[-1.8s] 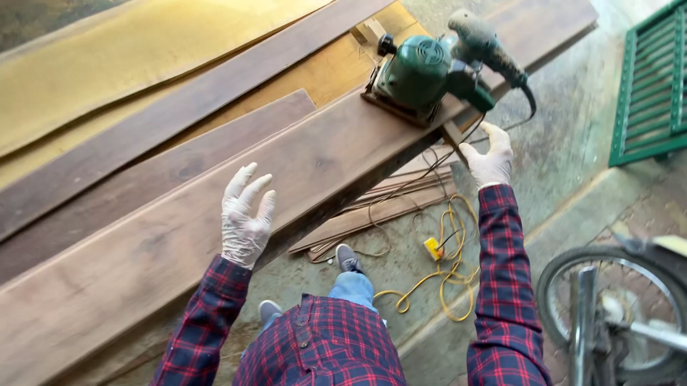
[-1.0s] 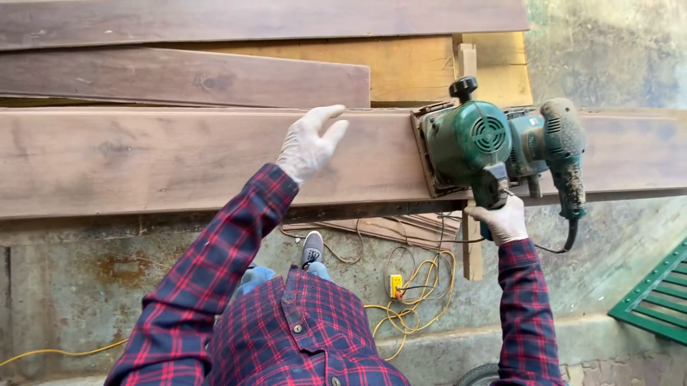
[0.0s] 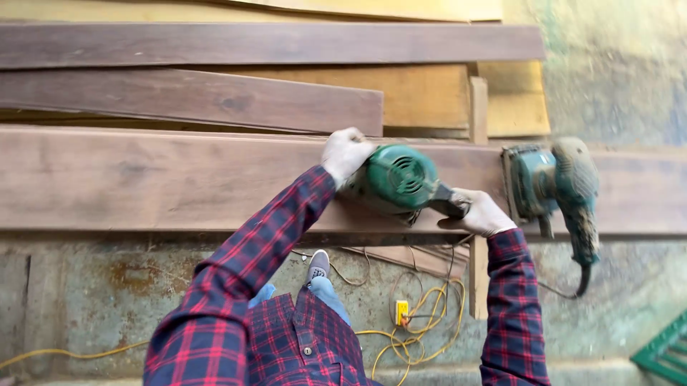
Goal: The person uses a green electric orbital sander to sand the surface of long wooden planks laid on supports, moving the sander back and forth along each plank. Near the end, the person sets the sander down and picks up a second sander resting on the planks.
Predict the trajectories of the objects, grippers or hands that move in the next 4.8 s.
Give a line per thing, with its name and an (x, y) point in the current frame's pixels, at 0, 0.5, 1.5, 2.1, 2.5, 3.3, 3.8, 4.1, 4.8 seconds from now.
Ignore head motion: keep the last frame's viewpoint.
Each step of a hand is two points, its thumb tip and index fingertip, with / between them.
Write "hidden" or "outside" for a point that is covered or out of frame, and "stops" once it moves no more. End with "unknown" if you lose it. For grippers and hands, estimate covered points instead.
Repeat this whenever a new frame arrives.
green electric sander with round vented top: (397, 180) (315, 188) (336, 184) (368, 181) (394, 174) (484, 205) (469, 193) (424, 193) (330, 187)
left hand: (374, 145)/(367, 148) (275, 156)/(275, 167) (295, 144)/(297, 157) (336, 139)/(332, 148) (382, 119)/(375, 126) (511, 153)/(502, 155) (490, 139)/(483, 139) (440, 139)/(434, 140) (336, 125)/(333, 130)
right hand: (441, 225)/(442, 202) (383, 192)/(371, 181) (388, 220)/(387, 194) (415, 218)/(426, 198) (421, 231)/(436, 212) (457, 268)/(472, 263) (446, 260)/(456, 259) (413, 263)/(422, 264) (337, 258)/(350, 247)

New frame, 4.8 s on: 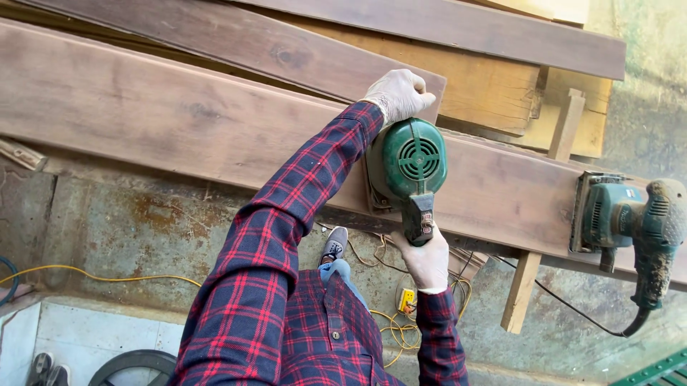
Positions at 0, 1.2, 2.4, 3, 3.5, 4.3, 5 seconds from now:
green electric sander with round vented top: (408, 162) (295, 141) (305, 154) (397, 186) (497, 212) (533, 224) (468, 206)
left hand: (432, 97)/(424, 102) (284, 68)/(280, 79) (257, 111)/(257, 125) (358, 147)/(355, 159) (465, 175)/(454, 183) (498, 181)/(492, 187) (425, 169)/(422, 176)
right hand: (395, 235)/(408, 228) (315, 217)/(330, 200) (367, 194)/(375, 171) (460, 223)/(470, 205) (548, 247)/(561, 226) (566, 262)/(581, 244) (507, 242)/(520, 219)

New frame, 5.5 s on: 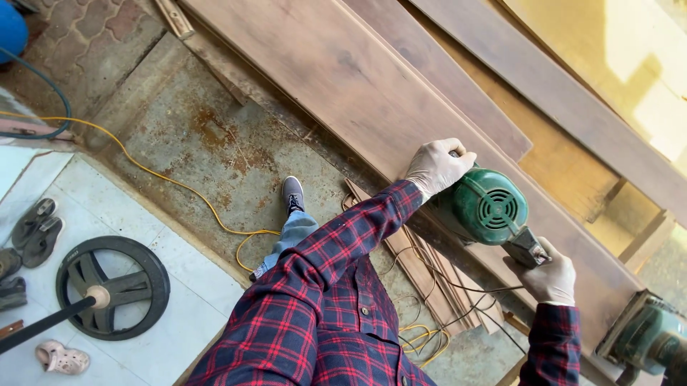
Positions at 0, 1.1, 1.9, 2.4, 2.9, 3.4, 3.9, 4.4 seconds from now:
green electric sander with round vented top: (484, 208) (410, 118) (341, 62) (298, 22) outside (308, 17) (401, 64) (474, 135)
left hand: (472, 157)/(462, 161) (389, 60)/(385, 71) outside/(312, 12) outside outside outside outside/(377, 9) (467, 71)/(459, 82)
right hand: (506, 257)/(523, 243) (446, 170)/(464, 151) (380, 118)/(397, 97) (343, 83)/(360, 60) (308, 60)/(323, 39) (351, 82)/(370, 65) (434, 130)/(454, 113) (495, 196)/(518, 194)

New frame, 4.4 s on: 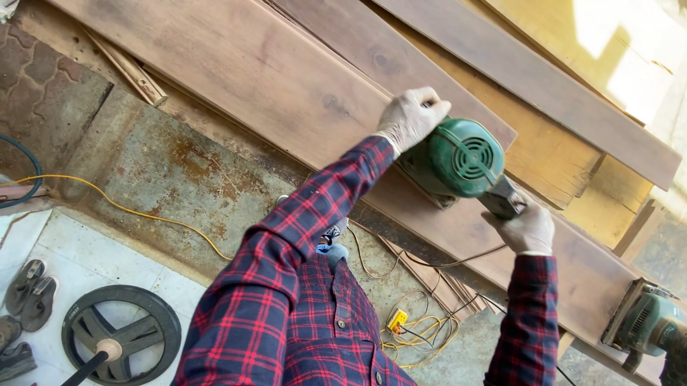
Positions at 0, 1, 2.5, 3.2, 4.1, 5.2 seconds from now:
green electric sander with round vented top: (458, 160) (556, 265) (387, 139) (279, 52) outside outside
left hand: (447, 104)/(440, 113) (554, 226)/(542, 222) (349, 83)/(346, 92) outside outside outside
right hand: (484, 214)/(506, 209) (560, 302)/(577, 290) (421, 191)/(445, 179) (321, 117)/(342, 96) (196, 35)/(214, 6) (151, 29)/(172, 0)

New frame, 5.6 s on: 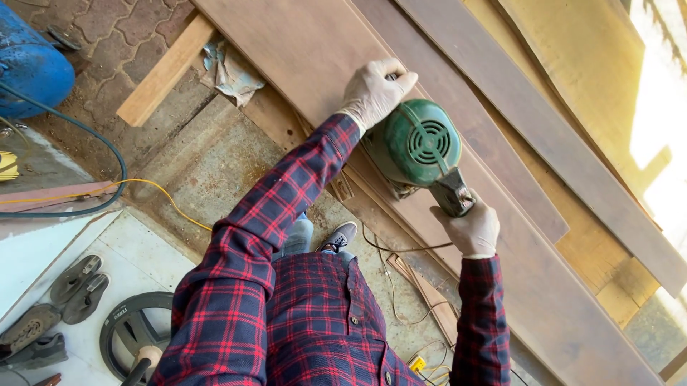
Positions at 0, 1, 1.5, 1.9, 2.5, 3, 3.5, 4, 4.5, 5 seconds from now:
green electric sander with round vented top: (415, 145) (512, 258) (493, 249) (463, 225) (403, 152) (325, 49) outside outside (368, 79) (464, 148)
left hand: (413, 75)/(403, 87) (514, 218)/(501, 219) (496, 203)/(483, 205) (464, 174)/(452, 178) (397, 83)/(388, 94) outside outside outside outside/(350, 6) (470, 76)/(459, 86)
right hand: (433, 208)/(455, 192) (522, 298)/(541, 284) (503, 290)/(522, 276) (476, 270)/(498, 252) (423, 209)/(447, 190) (357, 124)/(381, 103) (307, 58)/(332, 40) (324, 75)/(348, 57) (394, 150)/(420, 131) (471, 210)/(495, 212)

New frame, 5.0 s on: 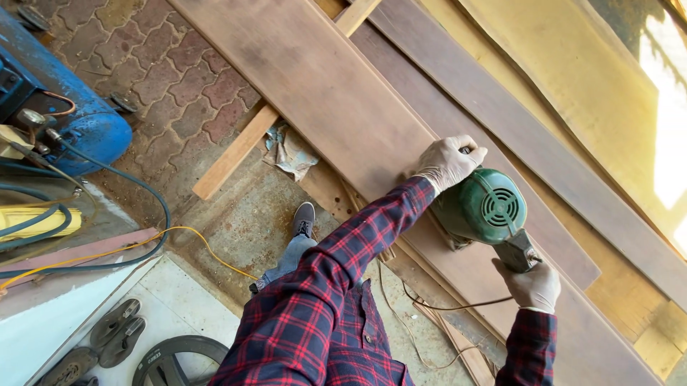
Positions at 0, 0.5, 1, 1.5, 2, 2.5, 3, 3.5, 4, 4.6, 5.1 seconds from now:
green electric sander with round vented top: (483, 207) (513, 233) (478, 186) (419, 123) (341, 55) outside outside (322, 52) (377, 124) (370, 120) (281, 59)
left hand: (485, 150)/(475, 156) (519, 183)/(506, 187) (481, 126)/(471, 132) (414, 55)/(406, 63) outside outside outside outside (368, 52)/(363, 64) (361, 47)/(357, 57) outside
right hand: (495, 263)/(519, 265) (522, 285)/(542, 281) (488, 243)/(509, 235) (435, 184)/(456, 172) (361, 121)/(383, 108) (291, 69)/(315, 54) (275, 67)/(298, 51) (349, 128)/(372, 117) (394, 190)/(413, 181) (389, 185)/(408, 174) (312, 129)/(334, 110)

